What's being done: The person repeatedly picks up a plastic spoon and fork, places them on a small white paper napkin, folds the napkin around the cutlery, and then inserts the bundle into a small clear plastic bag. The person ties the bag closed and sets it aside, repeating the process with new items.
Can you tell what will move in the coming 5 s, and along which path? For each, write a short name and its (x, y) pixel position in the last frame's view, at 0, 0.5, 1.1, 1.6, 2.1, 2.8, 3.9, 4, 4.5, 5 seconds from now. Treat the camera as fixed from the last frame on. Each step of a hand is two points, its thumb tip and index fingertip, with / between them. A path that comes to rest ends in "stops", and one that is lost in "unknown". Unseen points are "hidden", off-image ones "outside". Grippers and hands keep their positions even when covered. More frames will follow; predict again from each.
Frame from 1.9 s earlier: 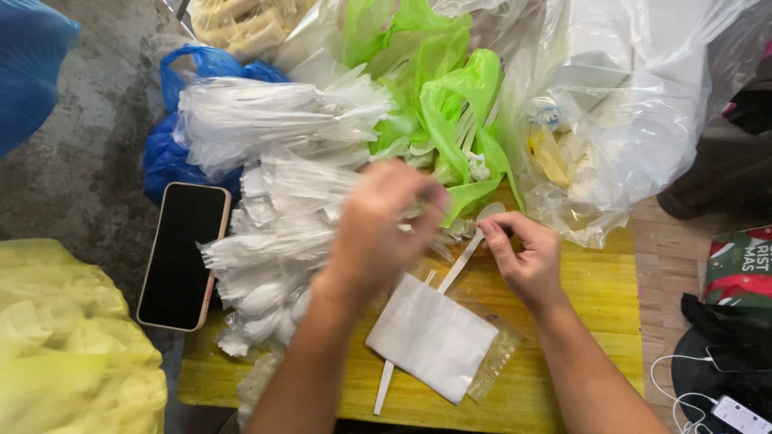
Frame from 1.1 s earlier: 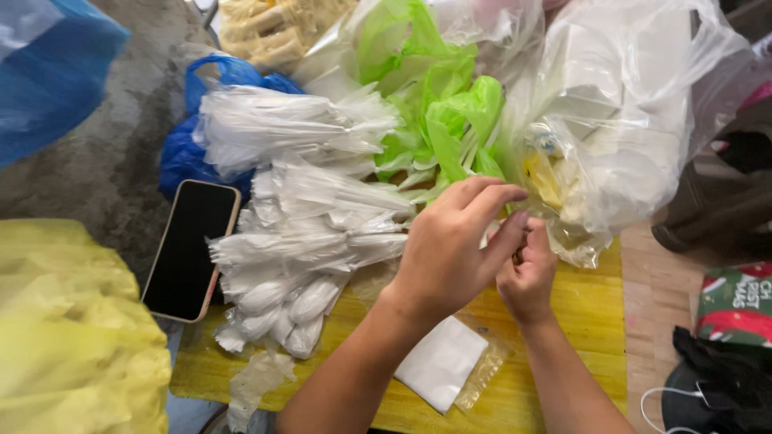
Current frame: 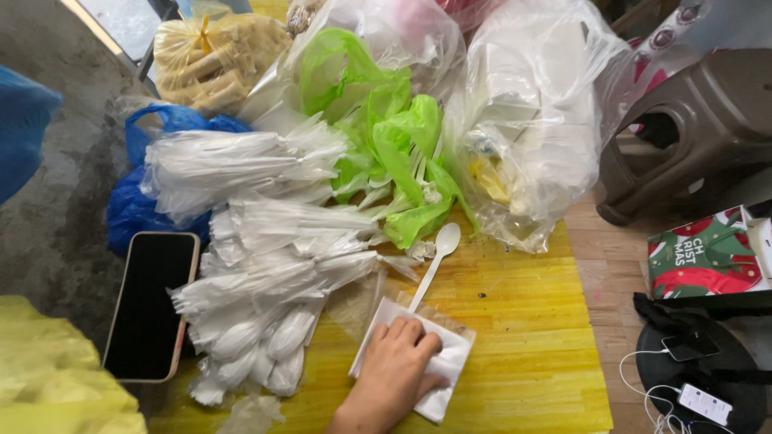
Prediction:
small clear plastic bag: hidden (436, 336) (404, 335) (398, 322) (398, 322) (414, 302) (416, 305) (437, 311) (443, 320) (431, 303)
green plastic bag of spoons: (414, 169) (414, 169) (414, 169) (414, 169) (414, 169) (414, 169) (414, 169) (414, 169) (437, 166) (423, 163)
left hand: (446, 383)/(436, 350) (437, 338)/(433, 332) (385, 333)/(383, 320) (171, 288)/(91, 254) (45, 70)/outside (426, 287)/(393, 281) (437, 317)/(425, 284) (449, 319)/(431, 274) (456, 321)/(443, 303) (430, 296)/(430, 283)
right hand: (720, 142)/(742, 121) (612, 190)/(612, 169) (416, 334)/(409, 333) (412, 317)/(416, 323) (406, 319)/(414, 326) (429, 295)/(416, 291) (468, 192)/(457, 184) (447, 168)/(433, 158) (428, 144)/(425, 134) (482, 204)/(480, 212)

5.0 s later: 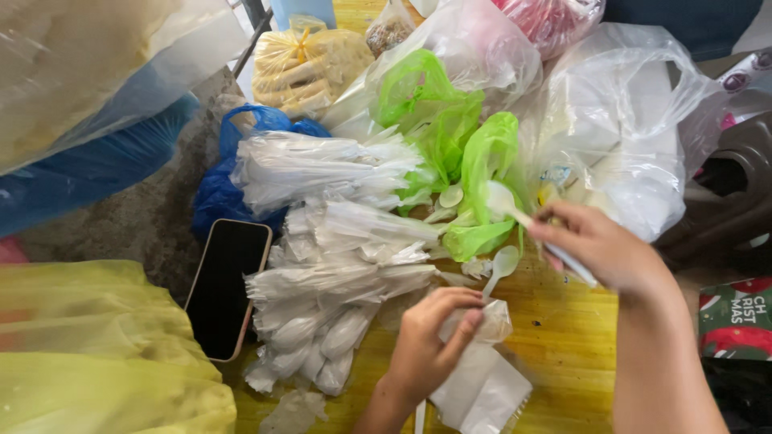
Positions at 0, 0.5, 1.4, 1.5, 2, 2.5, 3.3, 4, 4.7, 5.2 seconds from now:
white plastic spoon: (534, 228) (492, 303) (501, 289) (501, 289) (532, 281) (501, 273) (471, 302) (499, 284) (596, 270) (582, 274)
white plastic fork: hidden hidden hidden hidden (422, 110) (481, 276) (468, 299) (496, 277) (602, 261) (587, 266)
small clear plastic bag: (480, 323) (467, 338) (434, 307) stops
left hand: (479, 316)/(479, 303) (476, 286)/(476, 275) (388, 137)/(388, 136) (388, 135)/(385, 131) (405, 120)/(410, 108) (491, 299)/(482, 281) (450, 271)/(441, 266) (401, 280)/(394, 277) (560, 175)/(559, 170) (561, 164)/(560, 157)
right hand: (538, 232)/(533, 239) (522, 331)/(522, 332) (509, 305)/(518, 293) (510, 306)/(518, 293) (529, 295)/(525, 281) (503, 300)/(488, 274) (484, 316)/(458, 298) (505, 301)/(486, 289) (595, 281)/(586, 263) (581, 286)/(569, 270)

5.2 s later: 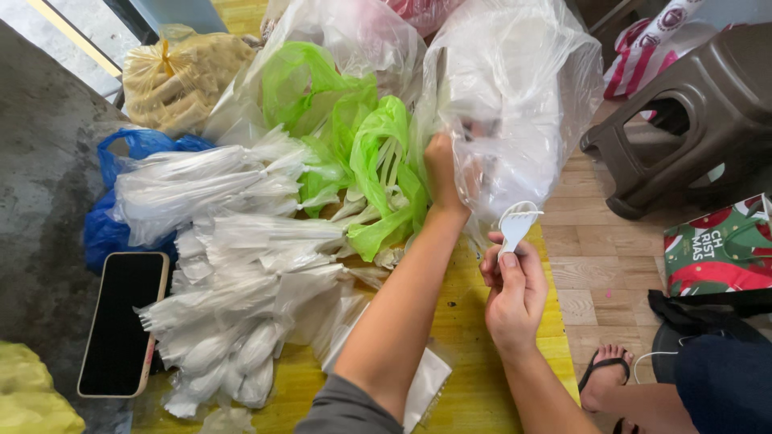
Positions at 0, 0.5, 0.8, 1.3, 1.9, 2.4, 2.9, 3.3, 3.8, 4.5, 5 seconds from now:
white plastic spoon: (509, 244) (493, 254) (493, 267) (479, 251) (417, 285) (425, 290) (420, 289) hidden hidden hidden hidden
white plastic fork: (513, 235) (495, 247) (513, 246) (479, 251) (417, 285) (425, 290) (420, 289) hidden hidden hidden hidden
white paper napkin: hidden (448, 247) (443, 296) (426, 284) (389, 288) (389, 275) (385, 272) (386, 272) (390, 304) (396, 298) (401, 275)
left hand: (477, 137)/(476, 130) (446, 275)/(438, 267) (432, 323)/(408, 232) (413, 302)/(431, 276) (389, 288)/(395, 270) (398, 296)/(403, 280) (393, 287)/(376, 249) (392, 286)/(389, 264) (398, 320)/(393, 300) (400, 322)/(407, 288) (294, 284)/(280, 272)
right hand: (509, 256)/(497, 241) (461, 276)/(472, 244) (472, 290)/(469, 278) (508, 257)/(480, 265) (440, 295)/(429, 272) (419, 299)/(425, 289) (415, 314)/(414, 280) (423, 304)/(419, 286) (419, 315)/(413, 295) (427, 307)/(416, 285) (429, 296)/(419, 271)

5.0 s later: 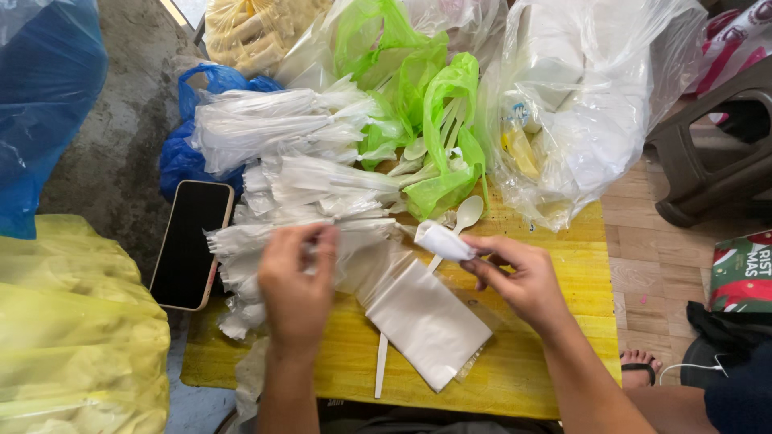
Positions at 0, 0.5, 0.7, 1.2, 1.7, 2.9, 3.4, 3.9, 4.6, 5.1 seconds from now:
white paper napkin: (443, 242) (436, 258) (413, 334) (417, 268) (444, 243) (435, 242) (441, 239) (337, 222) (418, 282) (385, 300)
small clear plastic bag: (368, 265) (374, 269) (398, 279) (400, 263) (424, 251) (425, 247) (438, 262) (392, 244) (433, 309) (413, 313)
left hand: (345, 233)/(331, 220) (359, 263)/(345, 261) (399, 270)/(383, 270) (389, 260)/(387, 245) (486, 294)/(488, 283) (425, 248)/(420, 228) (434, 249)/(428, 232) (335, 216)/(325, 211) (408, 246)/(427, 273) (314, 234)/(336, 283)
right hand: (469, 265)/(461, 241) (462, 279)/(455, 262) (449, 340)/(438, 321) (450, 288)/(448, 270) (466, 267)/(477, 243) (459, 272)/(464, 257) (462, 264)/(476, 254) (493, 254)/(486, 241) (453, 317)/(436, 329) (442, 345)/(444, 350)

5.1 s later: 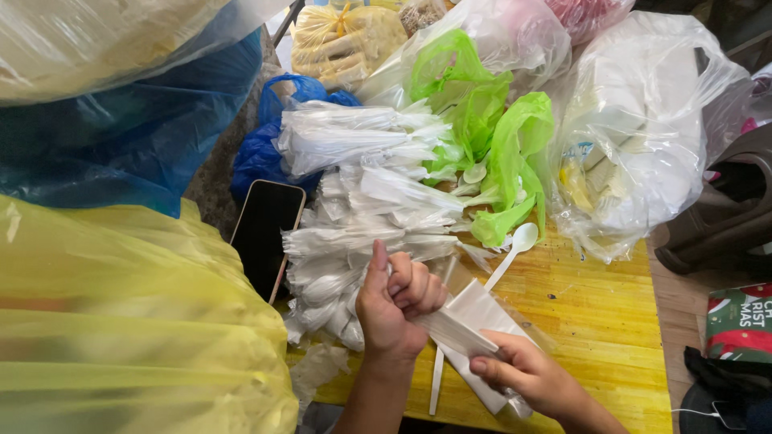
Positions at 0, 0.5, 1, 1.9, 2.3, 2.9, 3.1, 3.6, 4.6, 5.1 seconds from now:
white paper napkin: (428, 316) (428, 282) (403, 302) hidden hidden (546, 237) (651, 196) (589, 263) (466, 396) (428, 342)
small clear plastic bag: (452, 332) (458, 292) (420, 306) (541, 365) (540, 368) (553, 249) (636, 214) (582, 318) (488, 376) (480, 360)
left hand: (372, 244)/(390, 294) (375, 237)/(401, 250) (543, 332)/(503, 324) (555, 358)/(571, 339) (524, 310)/(522, 301) (541, 284)/(538, 297) (535, 276)/(535, 295) (537, 323)/(526, 309) (520, 324)/(512, 315) (522, 317)/(531, 319)
right hand: (476, 366)/(476, 372) (516, 321)/(522, 317) (520, 344)/(520, 336) (559, 282)/(559, 304) (569, 269)/(575, 302) (559, 300)/(547, 296) (546, 299)/(538, 284) (563, 333)/(567, 311) (532, 342)/(531, 324) (530, 335)/(537, 323)

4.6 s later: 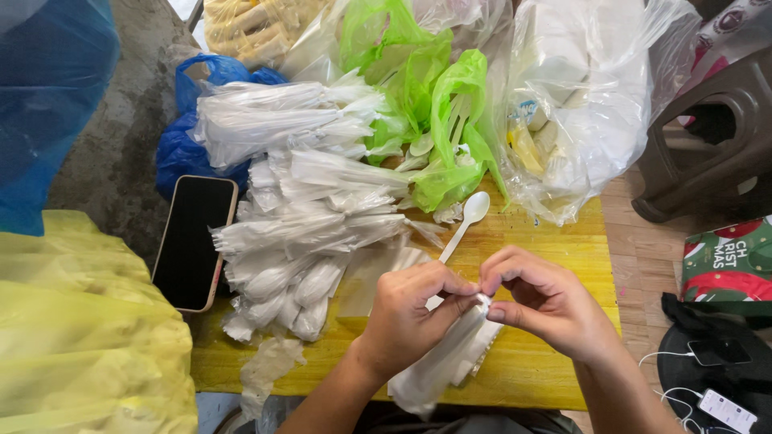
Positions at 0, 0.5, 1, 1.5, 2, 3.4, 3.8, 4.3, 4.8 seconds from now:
white paper napkin: (425, 376) (384, 326) (348, 281) hidden hidden hidden hidden hidden hidden
small clear plastic bag: (442, 356) (434, 340) (367, 282) (228, 96) (272, 93) stops
green plastic bag of spoons: (456, 130) (456, 130) (456, 130) (456, 130) (456, 130) (418, 147) (419, 141) (424, 133) (424, 142)
left hand: (474, 298)/(465, 291) (475, 291)/(486, 292) (484, 284)/(469, 280) (326, 74)/(313, 72) (479, 162)/(477, 155) (394, 132)/(392, 126) (405, 125)/(398, 120) (413, 125)/(406, 112) (400, 135)/(397, 135)
right hand: (490, 315)/(488, 297) (489, 307)/(495, 294) (519, 277)/(528, 266) (507, 245)/(510, 237) (506, 250)/(508, 246) (481, 255)/(485, 254) (479, 254)/(482, 253) stops

